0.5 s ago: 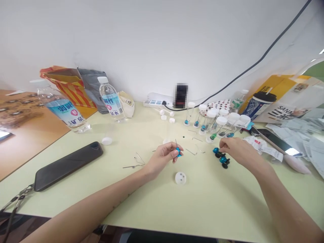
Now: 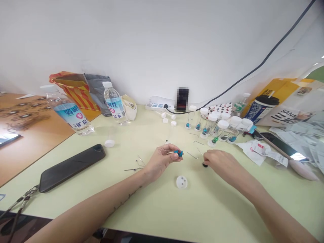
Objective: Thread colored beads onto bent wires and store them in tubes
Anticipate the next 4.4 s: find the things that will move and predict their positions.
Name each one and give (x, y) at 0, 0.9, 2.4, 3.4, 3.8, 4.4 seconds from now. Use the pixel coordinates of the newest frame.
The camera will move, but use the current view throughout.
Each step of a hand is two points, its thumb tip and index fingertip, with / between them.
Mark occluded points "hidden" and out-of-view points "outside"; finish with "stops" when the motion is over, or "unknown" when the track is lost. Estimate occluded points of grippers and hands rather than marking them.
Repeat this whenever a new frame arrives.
blue bead piece with wires: (179, 153) (180, 157) stops
black thumb screw: (205, 165) (186, 158) (190, 163) (188, 161) stops
left hand: (180, 155)/(179, 152) (181, 158)/(180, 156) (184, 161)/(183, 159) (182, 159)/(180, 158) stops
right hand: (210, 160)/(211, 168) (192, 158)/(184, 158) (187, 167)/(190, 166) (191, 165)/(187, 160) (193, 163)/(186, 155) (193, 163)/(189, 157)

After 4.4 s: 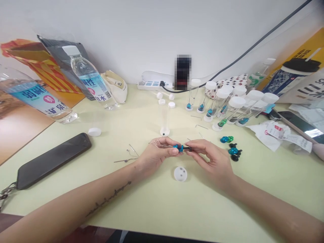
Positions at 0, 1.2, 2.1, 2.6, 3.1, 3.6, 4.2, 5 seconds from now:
right hand: (193, 153)/(188, 147) (192, 154)/(188, 149) (192, 152)/(190, 153) (188, 154)/(185, 149) (190, 152)/(187, 158) (189, 154)/(185, 146) (187, 151)/(182, 151) (190, 150)/(185, 149)

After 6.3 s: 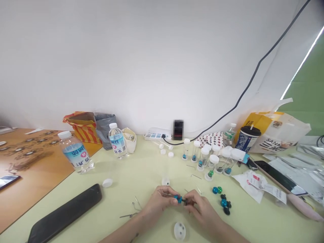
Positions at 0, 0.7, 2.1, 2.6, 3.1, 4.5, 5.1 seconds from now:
right hand: (188, 205)/(185, 205) (187, 208)/(187, 211) (188, 207)/(185, 202) (187, 206)/(184, 201) (187, 207)/(185, 209) (188, 208)/(186, 207) (188, 206)/(187, 213)

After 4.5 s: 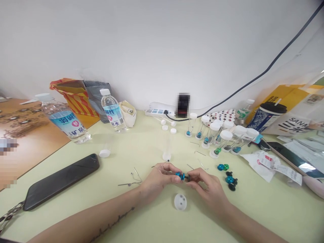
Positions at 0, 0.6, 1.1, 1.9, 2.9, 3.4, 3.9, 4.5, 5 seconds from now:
right hand: (190, 181)/(187, 181) (189, 179)/(188, 186) (188, 182)/(186, 177) (188, 183)/(186, 183) (187, 184)/(187, 182) (188, 183)/(187, 178) (188, 182)/(186, 176) (190, 182)/(187, 178) (196, 177)/(187, 178)

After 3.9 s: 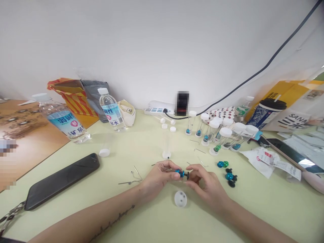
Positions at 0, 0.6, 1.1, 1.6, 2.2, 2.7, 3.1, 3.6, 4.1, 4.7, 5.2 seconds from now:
right hand: (187, 180)/(186, 174) (189, 179)/(187, 175) (195, 174)/(186, 176) stops

